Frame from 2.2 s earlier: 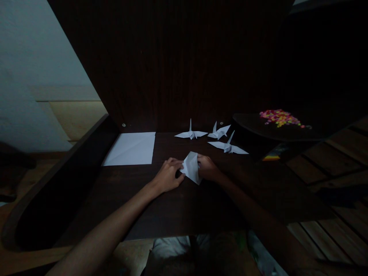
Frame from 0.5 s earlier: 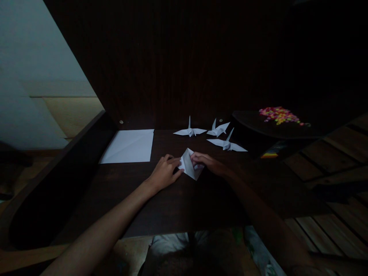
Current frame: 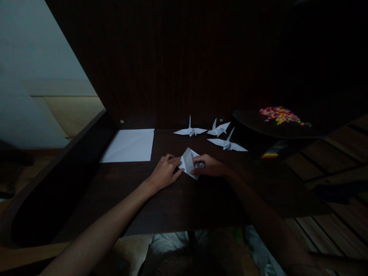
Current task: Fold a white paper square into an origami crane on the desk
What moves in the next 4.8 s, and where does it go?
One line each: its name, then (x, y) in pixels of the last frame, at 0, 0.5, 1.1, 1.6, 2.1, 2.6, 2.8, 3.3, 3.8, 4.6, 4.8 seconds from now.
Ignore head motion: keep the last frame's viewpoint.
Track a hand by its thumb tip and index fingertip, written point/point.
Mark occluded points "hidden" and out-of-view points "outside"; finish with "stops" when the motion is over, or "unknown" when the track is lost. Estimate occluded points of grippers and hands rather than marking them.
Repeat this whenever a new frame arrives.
partly folded white origami paper: (189, 163) (189, 163) (189, 163) (189, 160) (187, 161) (187, 163) (186, 163) (185, 169) (184, 166) (181, 159) (181, 159)
left hand: (183, 170)/(183, 165) (185, 171)/(188, 164) (191, 172)/(185, 160) (185, 165)/(183, 157) (187, 165)/(185, 156) (186, 163)/(184, 153) (185, 161)/(180, 147) (183, 160)/(181, 159) (180, 156)/(177, 153) (173, 152)/(169, 152) (173, 153)/(170, 153)
right hand: (191, 174)/(194, 172) (190, 169)/(192, 168) (188, 162)/(187, 161) (190, 157)/(189, 159) (188, 158)/(186, 156) (187, 159)/(186, 160) (190, 157)/(188, 157) (190, 156)/(187, 155) (186, 159)/(183, 153) (183, 164)/(186, 144) (184, 162)/(186, 145)

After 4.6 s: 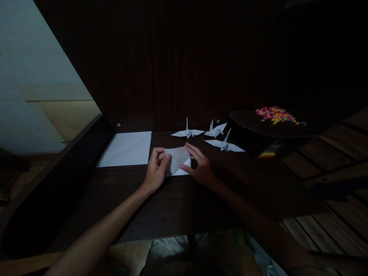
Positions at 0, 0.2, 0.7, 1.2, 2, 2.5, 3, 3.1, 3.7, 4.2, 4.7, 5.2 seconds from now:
partly folded white origami paper: (178, 161) (178, 162) (177, 164) (176, 165) (176, 165) (177, 168) (177, 168) (177, 169) (178, 170) (178, 170) (177, 169) (175, 167)
left hand: (170, 154)/(166, 154) (170, 156)/(167, 155) (177, 162)/(171, 153) (178, 163)/(172, 149) (181, 165)/(180, 163) (181, 165)/(180, 162) (182, 166)/(181, 164) (181, 166)/(180, 164) (178, 163)/(178, 164) (177, 161)/(176, 165) (180, 167)/(182, 166) (180, 170)/(183, 167)
right hand: (181, 166)/(183, 146) (181, 165)/(183, 147) (180, 166)/(179, 153) (181, 164)/(177, 160) (182, 165)/(179, 165) stops

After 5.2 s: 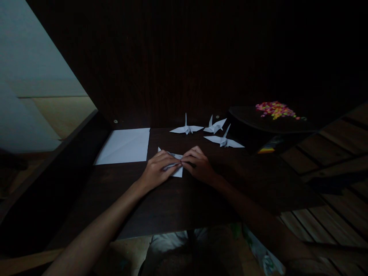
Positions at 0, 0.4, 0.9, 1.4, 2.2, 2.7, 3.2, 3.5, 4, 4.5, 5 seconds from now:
partly folded white origami paper: (174, 163) (175, 165) (174, 167) (173, 174) (178, 177) (178, 176) stops
left hand: (179, 166)/(182, 164) (177, 165)/(180, 163) (175, 167)/(181, 156) (175, 168)/(176, 149) (174, 168)/(180, 155) stops
right hand: (181, 163)/(179, 163) (182, 162)/(180, 159) (182, 166)/(178, 159) (180, 166)/(175, 158) (179, 167)/(175, 162) (186, 158)/(179, 159) (185, 171)/(179, 165) (184, 168)/(179, 165) stops

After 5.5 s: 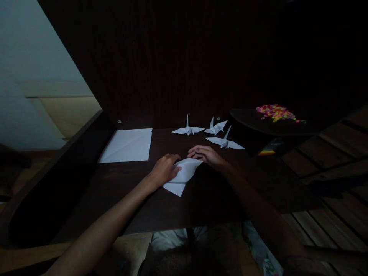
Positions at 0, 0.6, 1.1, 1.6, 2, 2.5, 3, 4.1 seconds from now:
partly folded white origami paper: (182, 174) (181, 175) (181, 169) (180, 164) (180, 163) (179, 162) stops
left hand: (180, 168)/(182, 161) (178, 165)/(181, 157) (193, 186)/(188, 178) (184, 178)/(185, 176) (185, 177)/(185, 172) (180, 175)/(180, 173) (183, 173)/(183, 166) (183, 169)/(184, 166)
right hand: (193, 151)/(189, 154) (190, 168)/(187, 158) (190, 167)/(186, 160) (192, 166)/(187, 158) (192, 165)/(188, 157) (191, 170)/(188, 159) (192, 165)/(187, 155) (198, 164)/(192, 155)

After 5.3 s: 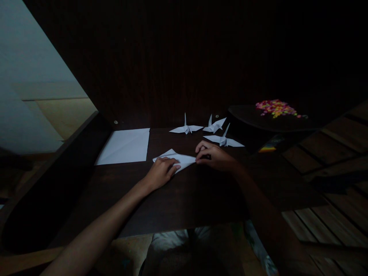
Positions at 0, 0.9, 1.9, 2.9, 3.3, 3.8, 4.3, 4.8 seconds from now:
partly folded white origami paper: (177, 161) (176, 160) (175, 159) (179, 157) (180, 158) (182, 157) (186, 162) (185, 166)
left hand: (180, 166)/(180, 166) (178, 166)/(179, 159) (179, 166)/(179, 160) (178, 164)/(182, 160) (176, 163)/(181, 161) (177, 159)/(175, 151) (183, 163)/(183, 154) (183, 163)/(184, 160)
right hand: (196, 163)/(196, 163) (194, 162)/(193, 160) (196, 157)/(194, 158) (192, 157)/(189, 149) (188, 158)/(185, 157) (186, 158)/(188, 158) (187, 156)/(189, 155) (184, 158)/(186, 155)

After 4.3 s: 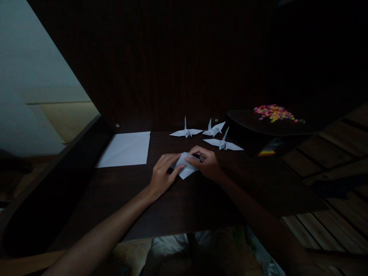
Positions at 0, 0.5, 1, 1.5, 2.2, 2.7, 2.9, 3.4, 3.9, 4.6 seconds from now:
left hand: (183, 166)/(183, 157) (183, 166)/(184, 164) (183, 168)/(185, 166) (183, 167)/(184, 164) (183, 168)/(185, 166) (182, 168)/(185, 166) (183, 168)/(185, 167) (182, 167)/(183, 166) (182, 168)/(184, 167) (181, 166)/(182, 164)

